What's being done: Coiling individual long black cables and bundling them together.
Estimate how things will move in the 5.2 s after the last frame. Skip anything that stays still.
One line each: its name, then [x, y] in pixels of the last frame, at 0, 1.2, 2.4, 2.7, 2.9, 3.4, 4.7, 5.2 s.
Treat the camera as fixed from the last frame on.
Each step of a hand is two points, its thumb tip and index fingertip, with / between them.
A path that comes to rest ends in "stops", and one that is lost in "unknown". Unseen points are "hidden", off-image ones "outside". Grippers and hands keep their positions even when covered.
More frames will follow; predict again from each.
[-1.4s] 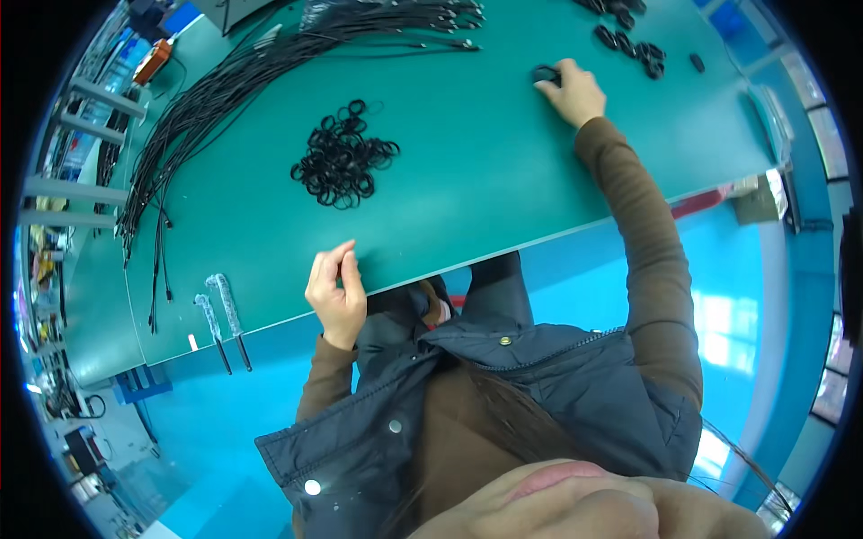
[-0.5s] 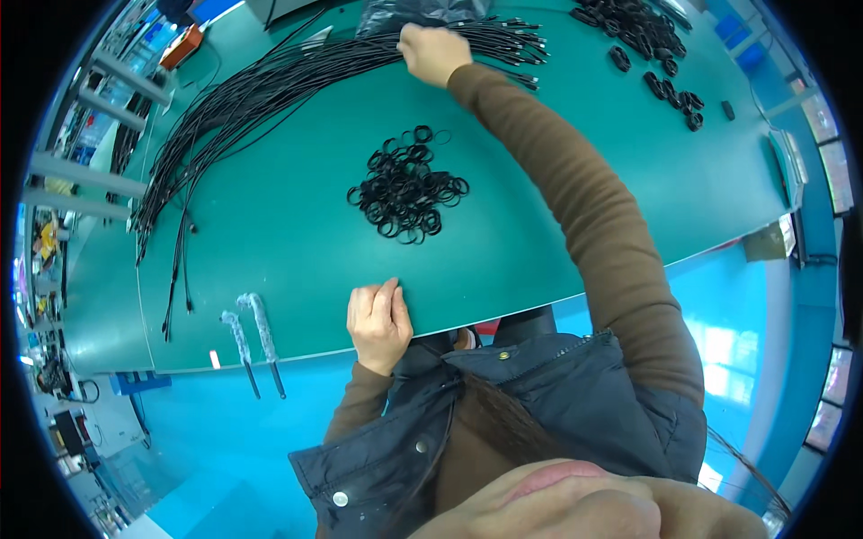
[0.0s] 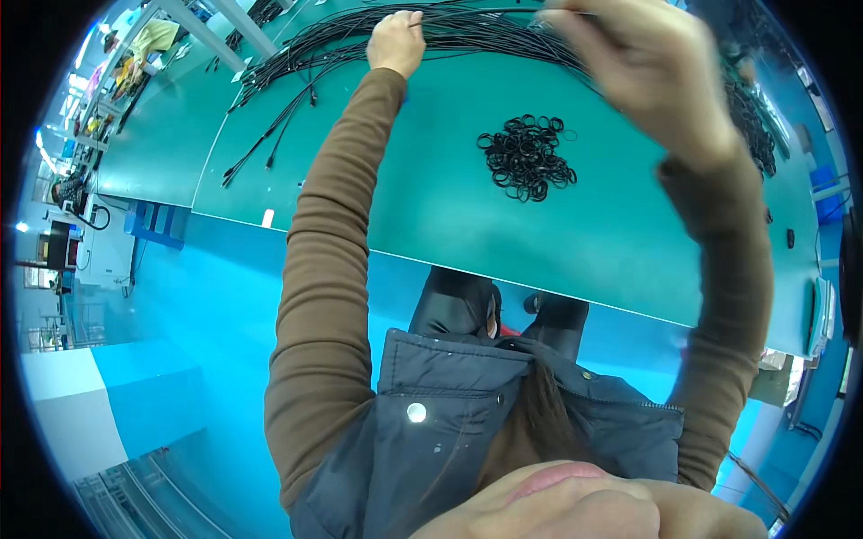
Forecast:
black cable: [479, 11] [597, 181] [591, 314] [557, 309] [585, 290] [557, 295] [563, 302] [538, 231]
left hand: [419, 24]/[406, 13] [574, 254]/[594, 269] [565, 296]/[659, 347] [554, 222]/[580, 208] [581, 310]/[614, 321] [566, 245]/[591, 220] [575, 298]/[607, 286] [557, 237]/[582, 212]
right hand: [571, 27]/[580, 26] [593, 176]/[590, 151] [599, 296]/[598, 290] [595, 341]/[598, 337] [618, 265]/[618, 262] [600, 320]/[607, 322] [615, 266]/[611, 260] [585, 313]/[587, 312]

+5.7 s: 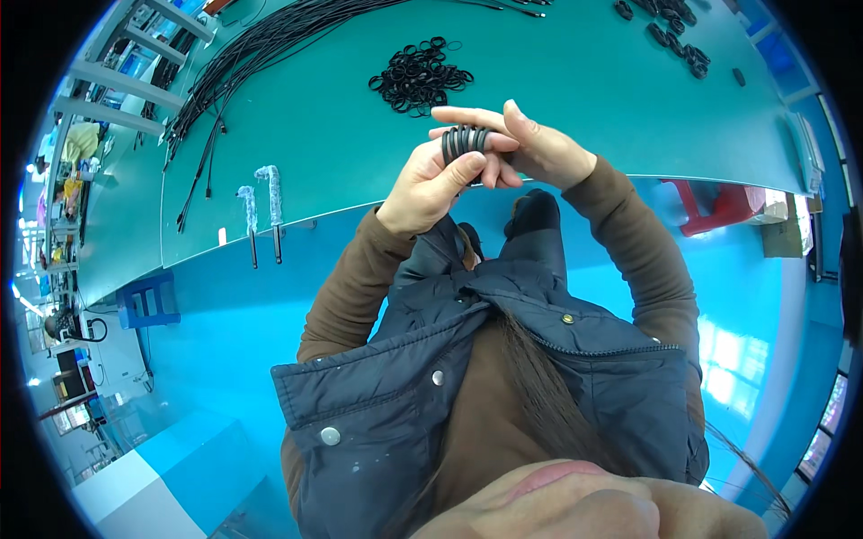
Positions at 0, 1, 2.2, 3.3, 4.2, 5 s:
black cable: [465, 146] [480, 141] [469, 159] [432, 125] [390, 107] [394, 106]
thin black rubber band: hidden hidden hidden hidden [460, 53] [456, 106]
left hand: [482, 153]/[508, 149] [484, 171]/[494, 153] [473, 180]/[484, 180] [449, 147]/[456, 146] [410, 119]/[416, 120] [416, 115]/[419, 117]
right hand: [486, 134]/[453, 134] [461, 138]/[448, 129] [486, 159]/[460, 134] [456, 53]/[444, 47] [462, 49]/[454, 56] [464, 101]/[456, 104]

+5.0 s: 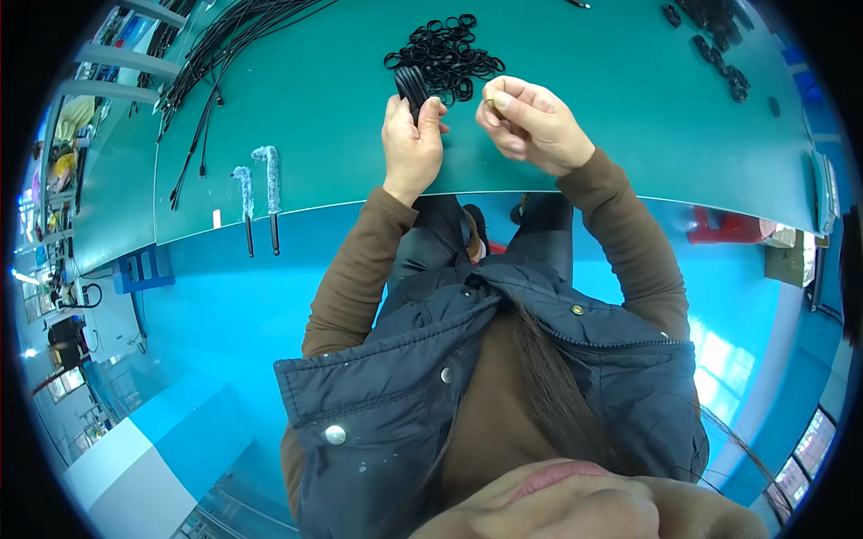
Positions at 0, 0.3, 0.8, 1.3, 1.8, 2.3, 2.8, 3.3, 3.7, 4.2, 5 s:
black cable: [413, 92] [426, 92] [417, 90] [428, 102] [498, 152] [446, 104] [470, 118] [476, 125] [458, 120] [445, 112] [427, 85]
thin black rubber band: [487, 105] [469, 116] [465, 120] [477, 131] hidden hidden hidden hidden hidden hidden hidden
thin black rubber band: hidden hidden hidden hidden hidden hidden hidden hidden hidden [504, 63] [462, 144]
left hand: [438, 104]/[441, 107] [459, 109]/[457, 111] [444, 111]/[443, 118] [450, 123]/[452, 133] [494, 161]/[491, 163] [452, 128]/[462, 140] [481, 140]/[490, 138] [474, 139]/[489, 137] [461, 134]/[480, 135] [448, 128]/[465, 135] [449, 100]/[450, 106]
right hand: [496, 99]/[487, 102] [480, 107]/[474, 110] [485, 113]/[474, 116] [501, 137]/[479, 106] [498, 153]/[477, 110] [508, 147]/[500, 141] [478, 116]/[463, 98] [483, 117]/[470, 106] [528, 77]/[528, 67] [512, 65]/[510, 61] [465, 147]/[461, 146]

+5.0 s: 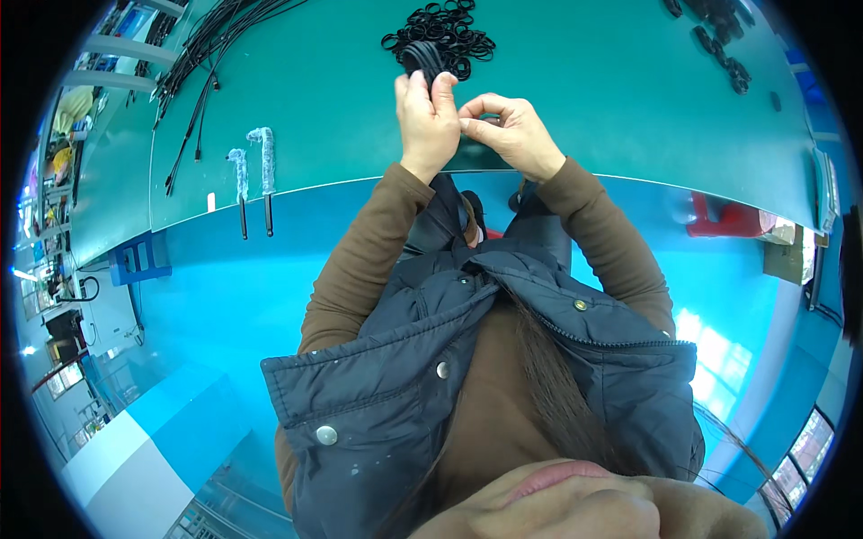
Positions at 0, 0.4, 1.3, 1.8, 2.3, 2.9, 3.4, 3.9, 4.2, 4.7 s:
black cable: [425, 65] [417, 69] [493, 114] [447, 95] [486, 104] stops
thin black rubber band: [460, 123] [457, 126] [506, 122] [464, 109] hidden hidden hidden hidden hidden hidden
left hand: [447, 79]/[448, 86] [438, 81]/[440, 91] [483, 126]/[486, 136] [460, 127]/[474, 139] [487, 124]/[504, 125] [478, 124]/[503, 125] [470, 107]/[494, 116] [496, 147]/[505, 140] [493, 147]/[503, 143] [491, 138]/[504, 138]
right hand: [462, 126]/[458, 125] [460, 128]/[455, 124] [523, 103]/[483, 70] [501, 131]/[477, 118] [476, 103]/[464, 85] [477, 105]/[459, 87] unknown

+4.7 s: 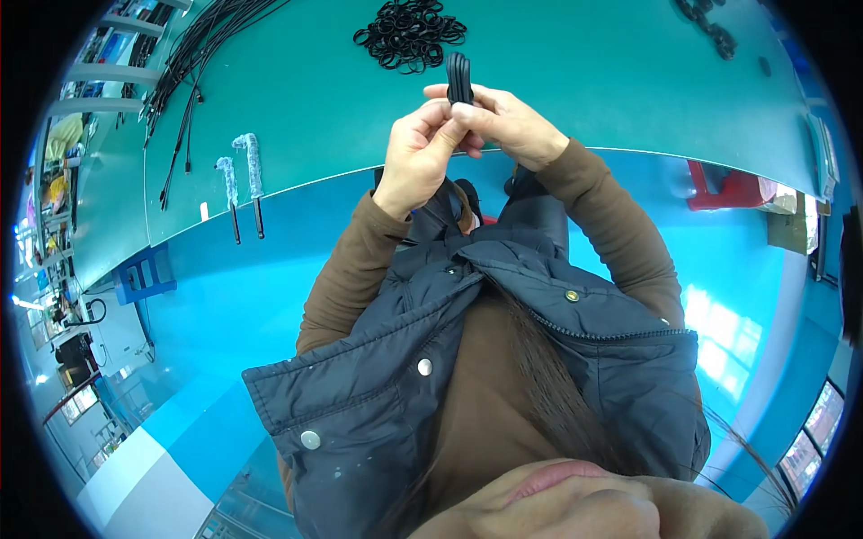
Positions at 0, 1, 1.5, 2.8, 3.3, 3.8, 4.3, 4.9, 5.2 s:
black cable: [460, 86] [461, 90] [463, 95] [495, 88] [487, 90] [539, 61] outside stops
thin black rubber band: hidden [458, 100] [460, 105] hidden [484, 103] hidden hidden hidden hidden
left hand: [465, 119]/[478, 118] [461, 116]/[472, 124] [469, 122]/[468, 123] [496, 128]/[490, 125] [493, 128]/[484, 125] [455, 127]/[443, 114] [394, 134]/[390, 129] [403, 132]/[398, 127] [403, 131]/[398, 128]
right hand: [453, 112]/[430, 105] [481, 102]/[469, 85] [472, 106]/[461, 95] [505, 98]/[497, 90] [499, 96]/[491, 85] [543, 55]/[540, 53] outside outside outside

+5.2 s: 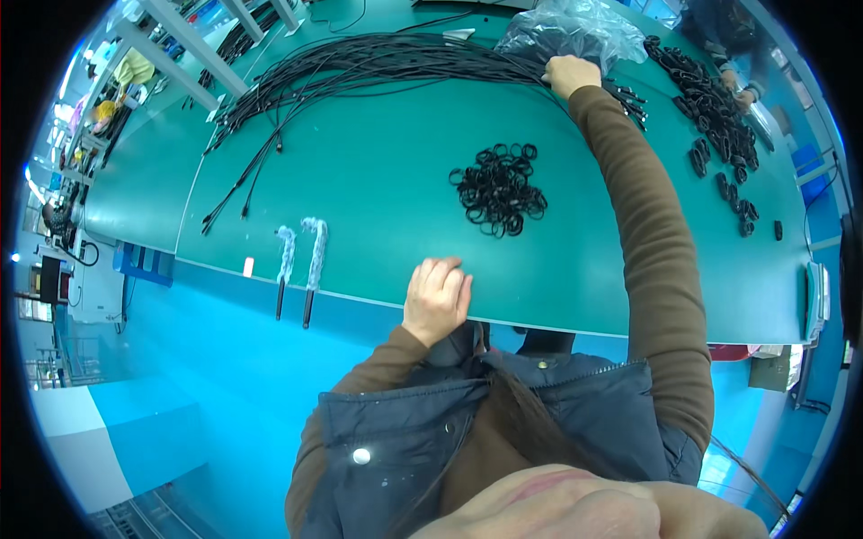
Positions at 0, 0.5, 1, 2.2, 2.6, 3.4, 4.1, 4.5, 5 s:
black cable: hidden hidden hidden hidden [457, 11] [582, 244] [532, 322] [549, 287] [539, 301]
left hand: [465, 279]/[463, 276] [435, 259]/[433, 253] [438, 264]/[435, 260] [367, 68]/[363, 65] [444, 12]/[436, 12] [509, 327]/[516, 344] [506, 251]/[552, 239] [555, 334]/[581, 328] [428, 199]/[477, 136]
right hand: [550, 76]/[554, 72] [510, 80]/[514, 76] [484, 74]/[486, 66] [510, 93]/[519, 83] [473, 18]/outside [657, 195]/[669, 173] [545, 328]/[547, 319] [559, 277]/[556, 274] [561, 323]/[561, 311]

